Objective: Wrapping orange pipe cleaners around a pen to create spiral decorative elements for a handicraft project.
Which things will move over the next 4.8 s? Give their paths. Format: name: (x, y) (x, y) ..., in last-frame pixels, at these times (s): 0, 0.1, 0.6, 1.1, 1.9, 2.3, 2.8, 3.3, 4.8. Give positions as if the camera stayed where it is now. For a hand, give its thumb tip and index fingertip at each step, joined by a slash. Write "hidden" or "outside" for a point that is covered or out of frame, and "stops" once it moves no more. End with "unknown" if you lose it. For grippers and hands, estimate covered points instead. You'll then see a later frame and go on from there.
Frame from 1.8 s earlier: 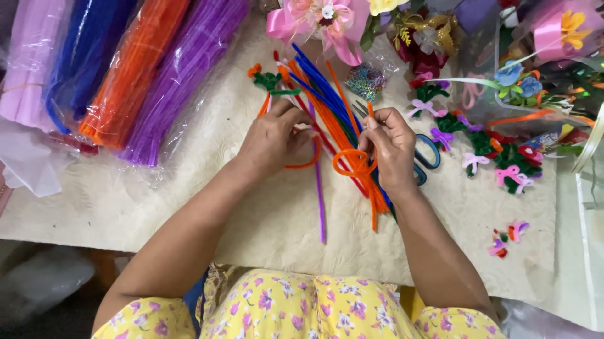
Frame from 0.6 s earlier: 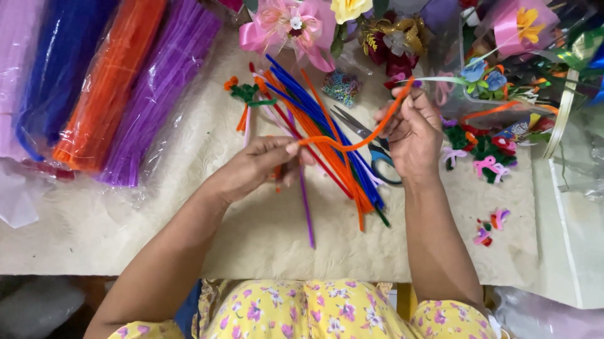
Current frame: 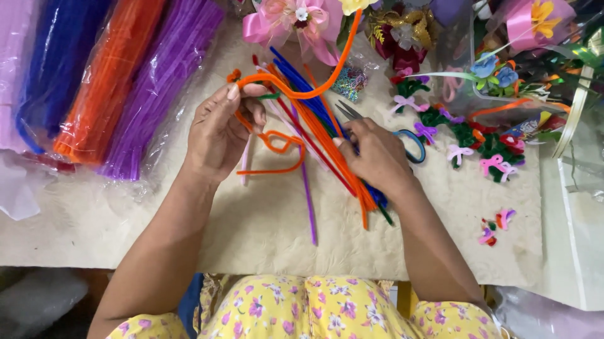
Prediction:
orange pipe cleaner: (300, 95) (300, 95) (296, 93) (307, 101) (345, 120) (367, 99) (331, 52) (395, 28) (376, 44)
pen with clear barrel and black cap: hidden hidden (316, 115) (324, 118) (349, 144) (370, 57) (361, 32) (321, 25) (357, 49)
bunch of loose mixed-colour pipe cleaners: (321, 127) (316, 131) (302, 133) (309, 133) (325, 157) stops
left hand: (236, 91)/(261, 86) (236, 91)/(260, 86) (229, 87)/(254, 84) (253, 99)/(276, 90) (322, 104)/(338, 112) (349, 62)/(351, 85) (345, 73)/(321, 76) (332, 25)/(346, 35) (370, 76)/(371, 45)
right hand: (340, 143)/(343, 128) (329, 153)/(331, 132) (309, 155)/(306, 133) (317, 152)/(329, 138) (375, 135)/(374, 134) (402, 18)/outside (354, 41)/(341, 39) (423, 30)/(419, 40) (395, 38)/(392, 51)

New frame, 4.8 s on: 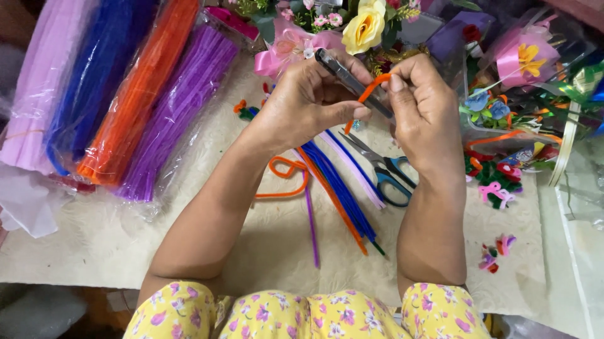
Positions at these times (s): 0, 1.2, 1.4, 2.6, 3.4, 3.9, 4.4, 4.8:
orange pipe cleaner: (376, 83) (327, 115) (345, 109) (393, 133) (363, 73) (359, 98) (371, 118) (360, 71)
pen with clear barrel and black cap: (359, 88) (359, 72) (359, 73) (374, 131) (369, 75) (359, 89) (373, 120) (359, 69)
left hand: (371, 111)/(372, 85) (353, 75)/(348, 63) (359, 76)/(347, 67) (368, 134)/(371, 120) (360, 84)/(350, 62) (358, 96)/(353, 79) (368, 122)/(366, 94) (355, 74)/(345, 59)
right hand: (392, 78)/(390, 89) (336, 101)/(336, 105) (356, 88)/(333, 99) (414, 112)/(414, 132) (352, 93)/(345, 117) (364, 122)/(369, 126) (387, 108)/(376, 128) (354, 91)/(336, 106)

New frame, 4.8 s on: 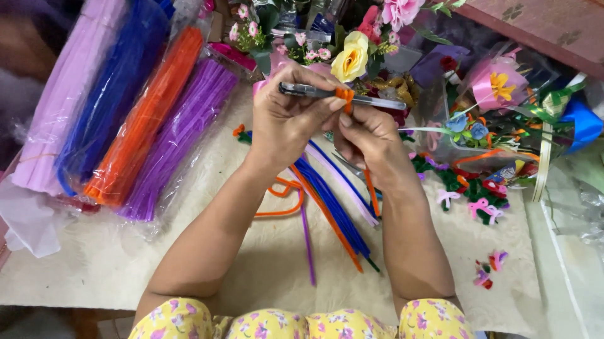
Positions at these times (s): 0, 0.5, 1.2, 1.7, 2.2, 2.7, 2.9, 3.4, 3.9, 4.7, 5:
orange pipe cleaner: (345, 98) (354, 139) (340, 96) (359, 130) (354, 101) (360, 109) (358, 108) (356, 103) (357, 103) (357, 118) (354, 114)
pen with clear barrel and black cap: (343, 97) (350, 136) (335, 92) (354, 125) (348, 98) (356, 108) (357, 108) (353, 103) (359, 102) (362, 120) (367, 116)
left hand: (340, 101)/(331, 89) (346, 133)/(342, 124) (333, 93)/(323, 83) (347, 123)/(347, 109) (338, 99)/(330, 84) (342, 113)/(335, 98) (340, 112)/(331, 97) (341, 114)/(328, 100) (335, 106)/(332, 106) (339, 122)/(342, 115) (336, 115)/(357, 100)
right hand: (341, 115)/(326, 128) (371, 131)/(378, 151) (345, 123)/(340, 137) (376, 121)/(380, 141) (364, 112)/(346, 122) (373, 125)/(352, 132) (371, 121)/(345, 129) (359, 117)/(340, 119) (359, 114)/(353, 123) (365, 124)/(354, 108) (366, 120)/(356, 118)

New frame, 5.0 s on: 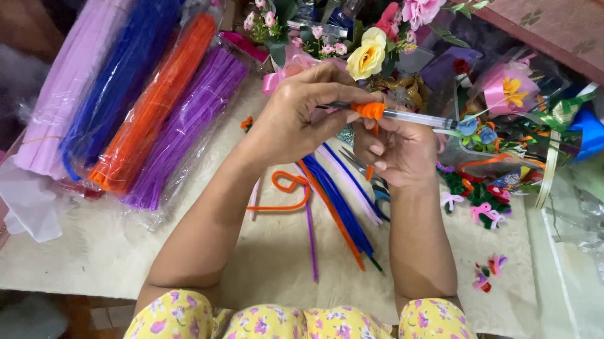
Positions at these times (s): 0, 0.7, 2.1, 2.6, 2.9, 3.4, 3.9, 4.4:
orange pipe cleaner: (370, 111) (375, 123) (372, 107) (373, 126) (383, 128) stops
pen with clear barrel and black cap: (385, 113) (387, 126) (391, 100) (378, 114) (392, 136) (373, 133) (385, 119) (388, 120)
left hand: (353, 111)/(376, 97) (355, 118)/(372, 112) (376, 112)/(379, 96) (372, 126)/(390, 106) (384, 137)/(373, 120) (375, 113)/(384, 99) (378, 132)/(376, 120) (378, 115)/(390, 108)
right hand: (380, 118)/(370, 115) (392, 118)/(364, 122) (376, 116)/(372, 113) (382, 128)/(375, 121) (386, 125)/(382, 136) (387, 127)/(376, 133) (380, 135)/(369, 139) (385, 131)/(377, 132)

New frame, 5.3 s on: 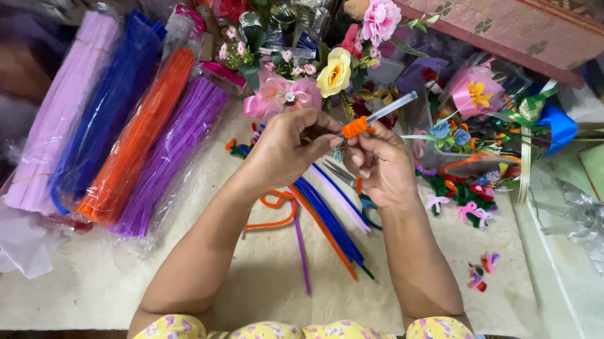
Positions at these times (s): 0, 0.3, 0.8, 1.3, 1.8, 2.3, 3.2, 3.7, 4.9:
orange pipe cleaner: (355, 128) (361, 130) (364, 147) (374, 154) (375, 155) (383, 158) (372, 150) (355, 151) (360, 142)
pen with clear barrel and black cap: (370, 119) (374, 123) (380, 142) (382, 151) (381, 154) (389, 157) (369, 150) (357, 145) (354, 140)
left hand: (336, 140)/(339, 130) (334, 145)/(351, 128) (335, 153)/(350, 113) (338, 157)/(349, 130) (340, 159)/(348, 134) (343, 162)/(350, 147) (338, 148)/(351, 137) (339, 151)/(339, 169) (351, 143)/(353, 140)
right hand: (359, 138)/(355, 130) (365, 136)/(359, 141) (369, 160)/(345, 139) (361, 161)/(352, 152) (358, 163)/(361, 154) (367, 165)/(375, 157) (395, 146)/(380, 135) (372, 143)/(360, 138) (374, 128)/(356, 129)

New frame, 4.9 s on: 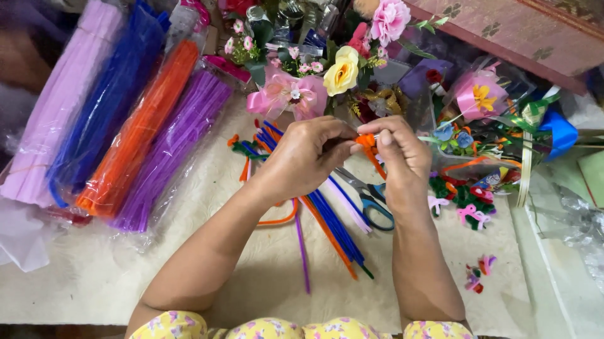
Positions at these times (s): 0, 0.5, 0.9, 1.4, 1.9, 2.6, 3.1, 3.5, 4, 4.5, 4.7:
orange pipe cleaner: (367, 143) (370, 146) (469, 137) (389, 140) (348, 152) (348, 152) (358, 137) (370, 137) (374, 128) stops
pen with clear barrel and black cap: (363, 141) (348, 146) (348, 151) (325, 181) stops
left hand: (358, 143)/(360, 141) (357, 152)/(349, 143) (337, 150)/(348, 145) (346, 143)/(356, 136) (339, 157)/(359, 138) (341, 143)/(343, 148) (339, 124)/(341, 121) (336, 117)/(340, 116) (347, 123)/(348, 121) (356, 124)/(355, 119) (357, 125)/(353, 117)
right hand: (382, 130)/(363, 129) (363, 148)/(360, 139) (459, 141)/(460, 133) (384, 152)/(380, 101) (346, 159)/(347, 90) (357, 146)/(363, 88) (374, 134)/(378, 92) (404, 176)/(379, 145) (407, 153)/(391, 151) (391, 131)/(393, 142) (388, 131)/(389, 143)

